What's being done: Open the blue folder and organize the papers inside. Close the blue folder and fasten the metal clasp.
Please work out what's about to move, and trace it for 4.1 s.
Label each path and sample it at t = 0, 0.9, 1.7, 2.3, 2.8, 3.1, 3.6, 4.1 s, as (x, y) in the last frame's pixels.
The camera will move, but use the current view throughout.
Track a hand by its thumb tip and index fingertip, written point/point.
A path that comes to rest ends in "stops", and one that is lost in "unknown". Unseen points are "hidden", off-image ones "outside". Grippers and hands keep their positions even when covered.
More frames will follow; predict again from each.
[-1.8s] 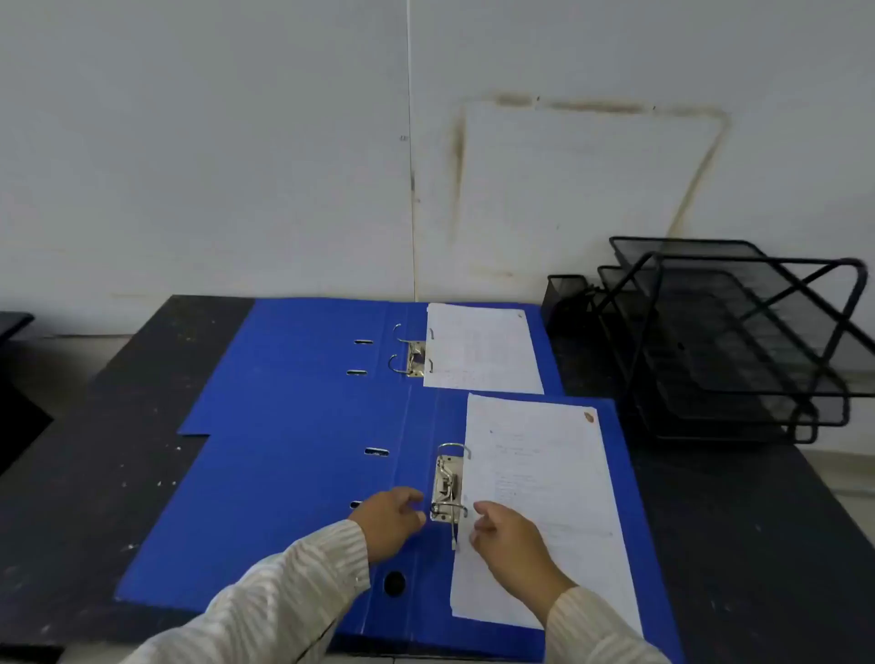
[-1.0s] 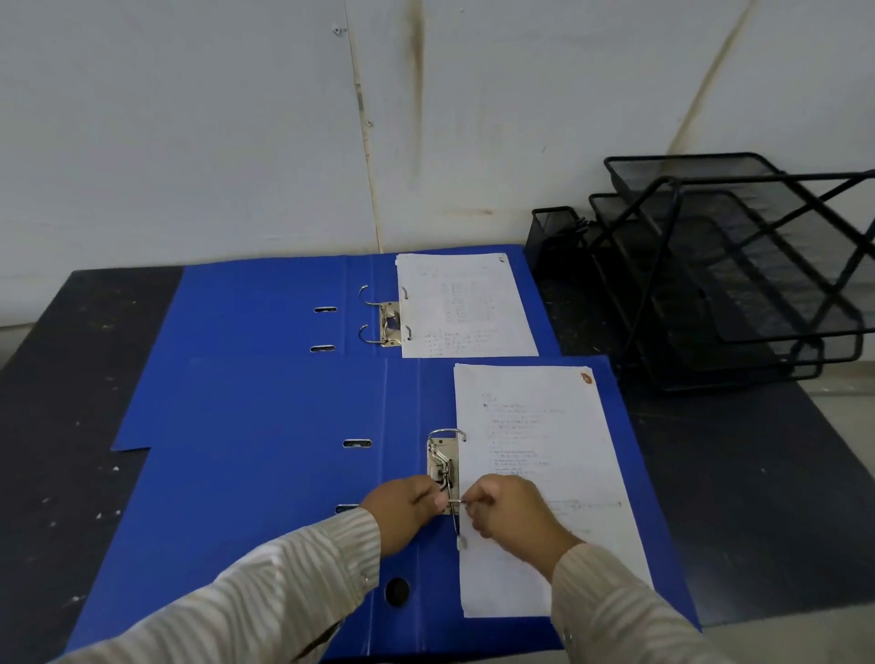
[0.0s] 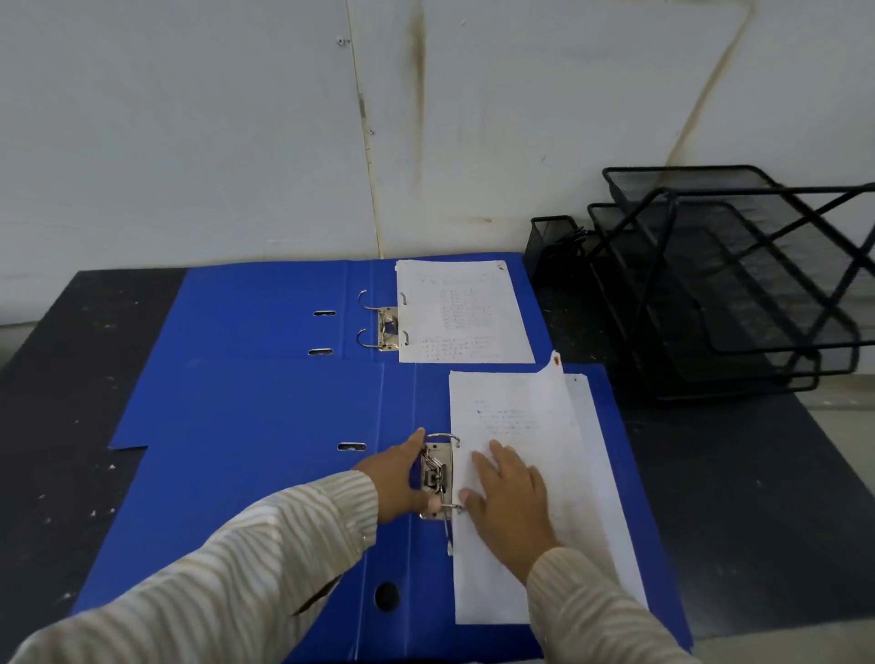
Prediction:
blue lever arch binder: (396, 487) (396, 487) (396, 486) (395, 485) (446, 489) (496, 446) (514, 471) (513, 475)
left hand: (439, 501)/(422, 423) (186, 593)/(123, 579) (110, 591)/(73, 584) outside outside/(352, 565) outside/(488, 574) (533, 657)/(568, 574) (551, 651)/(522, 555)
right hand: (465, 480)/(476, 443) (491, 572)/(497, 519) (409, 603)/(434, 540) (423, 592)/(457, 530) (514, 621)/(540, 561) (594, 618)/(607, 567) (718, 576)/(667, 562) (649, 586)/(666, 534)

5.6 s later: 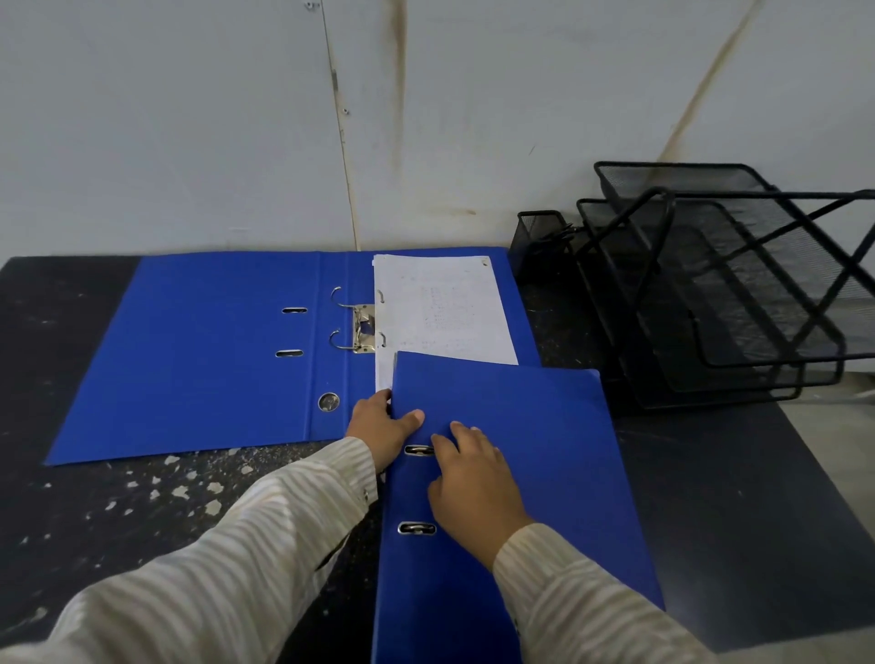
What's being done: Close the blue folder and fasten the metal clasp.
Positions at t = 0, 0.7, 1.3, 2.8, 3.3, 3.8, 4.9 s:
left hand: (421, 411)/(402, 400) (420, 415)/(403, 407) (415, 442)/(381, 416) (440, 444)/(407, 419) (433, 445)/(393, 413) (430, 439)/(382, 393) (436, 529)/(401, 454)
right hand: (442, 469)/(434, 428) (433, 520)/(441, 460) (438, 534)/(443, 477) (445, 519)/(449, 452) (448, 520)/(449, 451) (449, 529)/(447, 472) (454, 585)/(451, 516)

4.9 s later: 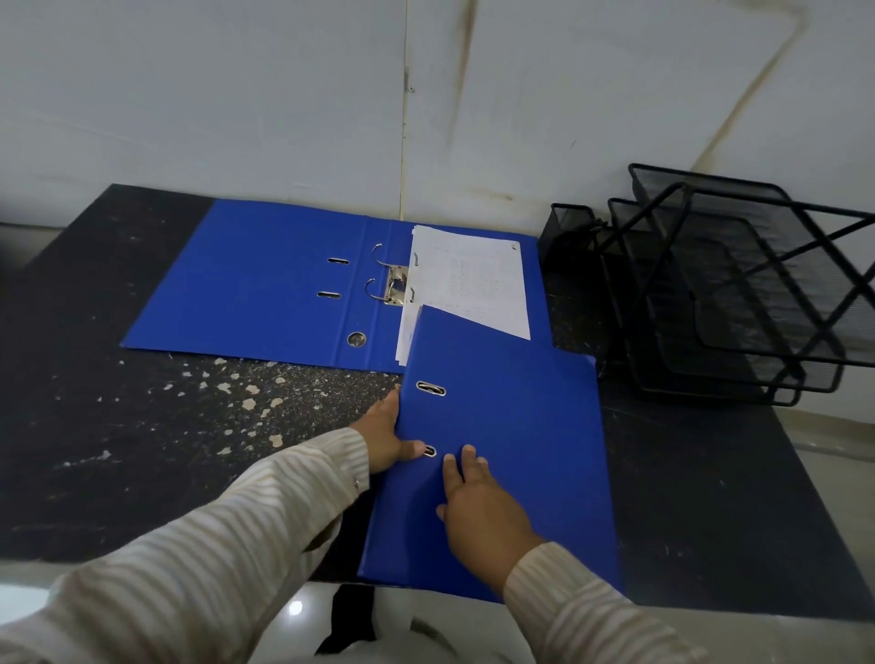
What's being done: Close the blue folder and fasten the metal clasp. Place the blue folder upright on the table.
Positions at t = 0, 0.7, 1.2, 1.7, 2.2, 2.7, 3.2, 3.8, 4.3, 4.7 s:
blue lever arch binder: (495, 441) (496, 440) (494, 436) (495, 441) (496, 439) (496, 439) (501, 439) (490, 398) (506, 384) (489, 413)
left hand: (434, 450)/(413, 390) (438, 448)/(404, 404) (435, 373)/(413, 383) (439, 385)/(409, 378) (436, 383)/(412, 385) (437, 383)/(434, 397) (431, 395)/(424, 382) (417, 415)/(416, 346) (422, 472)/(434, 385) (413, 494)/(434, 424)
right hand: (443, 496)/(449, 444) (440, 497)/(448, 441) (440, 464)/(451, 445) (442, 438)/(458, 392) (442, 436)/(462, 386) (429, 425)/(468, 392) (416, 442)/(466, 386) (399, 448)/(458, 355) (394, 468)/(507, 402) (402, 512)/(507, 424)

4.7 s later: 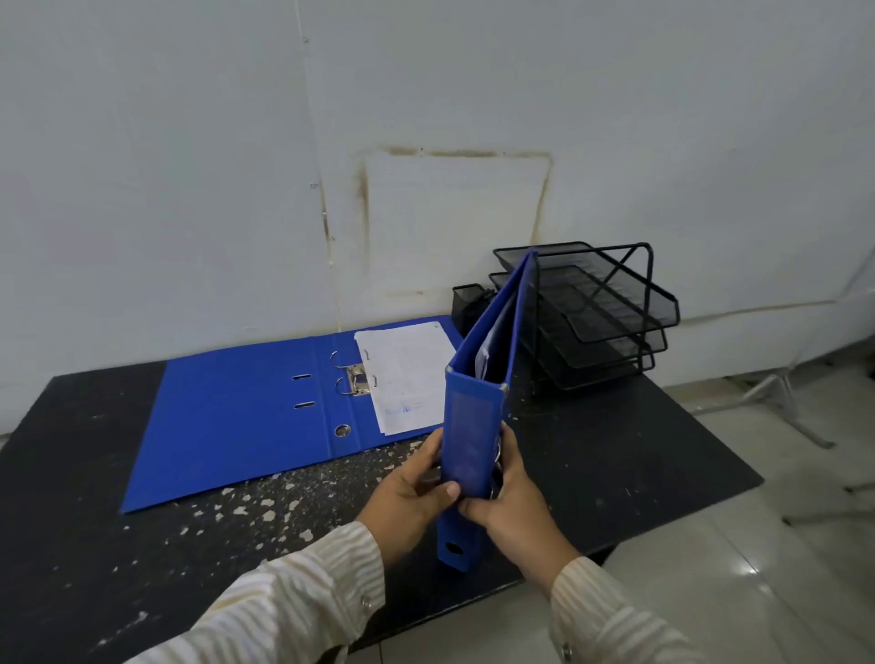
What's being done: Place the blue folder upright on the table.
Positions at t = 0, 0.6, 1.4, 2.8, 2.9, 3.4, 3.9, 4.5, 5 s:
blue lever arch binder: (481, 411) (483, 414) (358, 361) (30, 401) (28, 396) (55, 368) (65, 358) (63, 359) (57, 355)
left hand: (453, 489)/(452, 428) (472, 497)/(474, 437) (379, 454)/(369, 399) outside outside outside (2, 410)/outside outside outside
right hand: (451, 501)/(494, 418) (446, 499)/(494, 421) (367, 464)/(375, 370) outside outside outside/(2, 379) outside/(11, 367) outside/(11, 366) outside

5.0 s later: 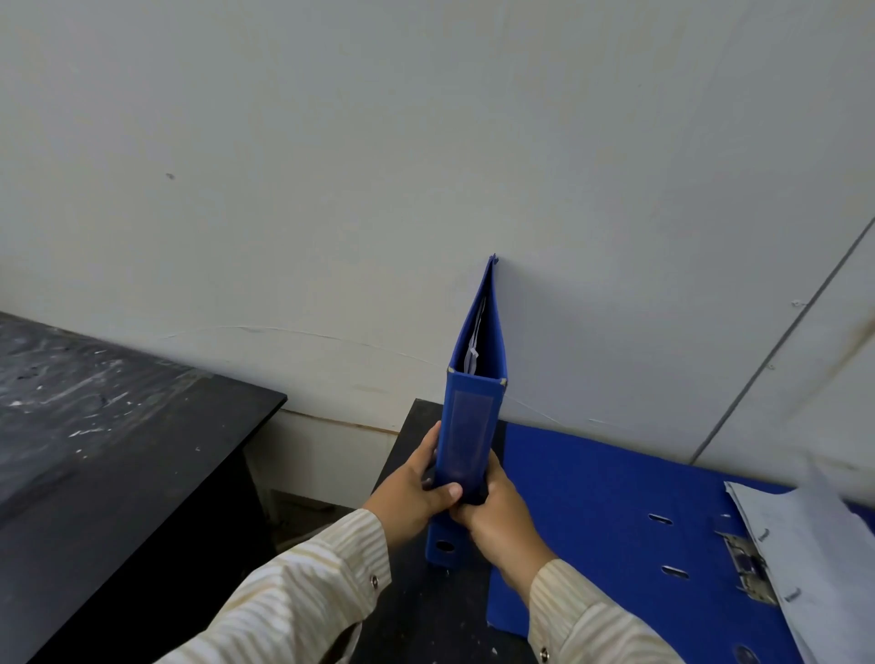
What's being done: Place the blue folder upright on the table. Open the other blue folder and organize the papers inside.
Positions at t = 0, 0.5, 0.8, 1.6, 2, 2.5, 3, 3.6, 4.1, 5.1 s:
blue lever arch binder: (470, 413) (467, 410) (443, 407) stops
left hand: (458, 489)/(444, 420) (451, 508)/(424, 464) (480, 541)/(472, 522) (696, 645)/(667, 614) (751, 640)/(715, 606) (731, 569)/(716, 558) (747, 568)/(765, 589) (766, 574)/(747, 581) (795, 587)/(743, 507) (784, 583)/(740, 512)
right hand: (448, 500)/(460, 439) (459, 525)/(482, 462) (474, 543)/(502, 488) (761, 633)/(749, 598) (830, 651)/(815, 612) (792, 623)/(799, 586) (795, 595)/(781, 592) (791, 601)/(777, 592) (776, 534)/(755, 529) (781, 592)/(763, 574)

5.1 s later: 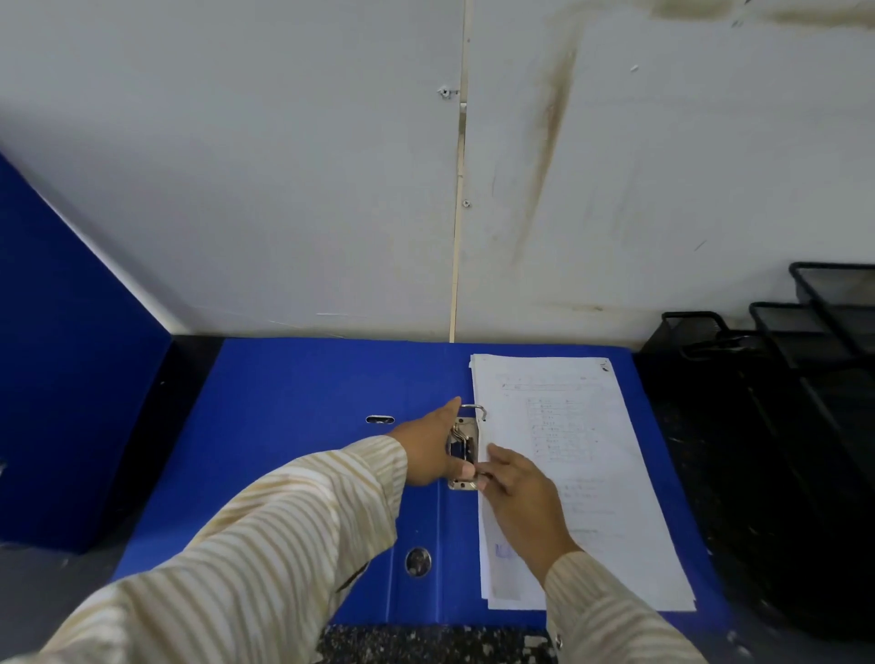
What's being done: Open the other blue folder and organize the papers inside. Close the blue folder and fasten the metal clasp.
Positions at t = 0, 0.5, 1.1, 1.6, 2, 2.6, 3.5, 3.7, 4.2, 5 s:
blue lever arch binder: (417, 457) (417, 457) (417, 457) (417, 457) (417, 457) (417, 457) (415, 457) (412, 458) (396, 467) (536, 428)
left hand: (472, 469)/(458, 393) (472, 474)/(467, 394) (473, 477)/(474, 401) (474, 470)/(442, 404) (411, 547)/(394, 482) (204, 591)/(171, 540) (137, 557)/(129, 550) (116, 549)/(133, 541) (60, 482)/(88, 464) (522, 510)/(476, 461)
right hand: (481, 473)/(476, 454) (495, 421)/(493, 399) (493, 410)/(487, 425) (497, 474)/(487, 451) (449, 531)/(468, 478) (303, 600)/(317, 534) (240, 602)/(276, 528) (231, 594)/(273, 523) (189, 525)/(231, 461) (694, 492)/(679, 464)

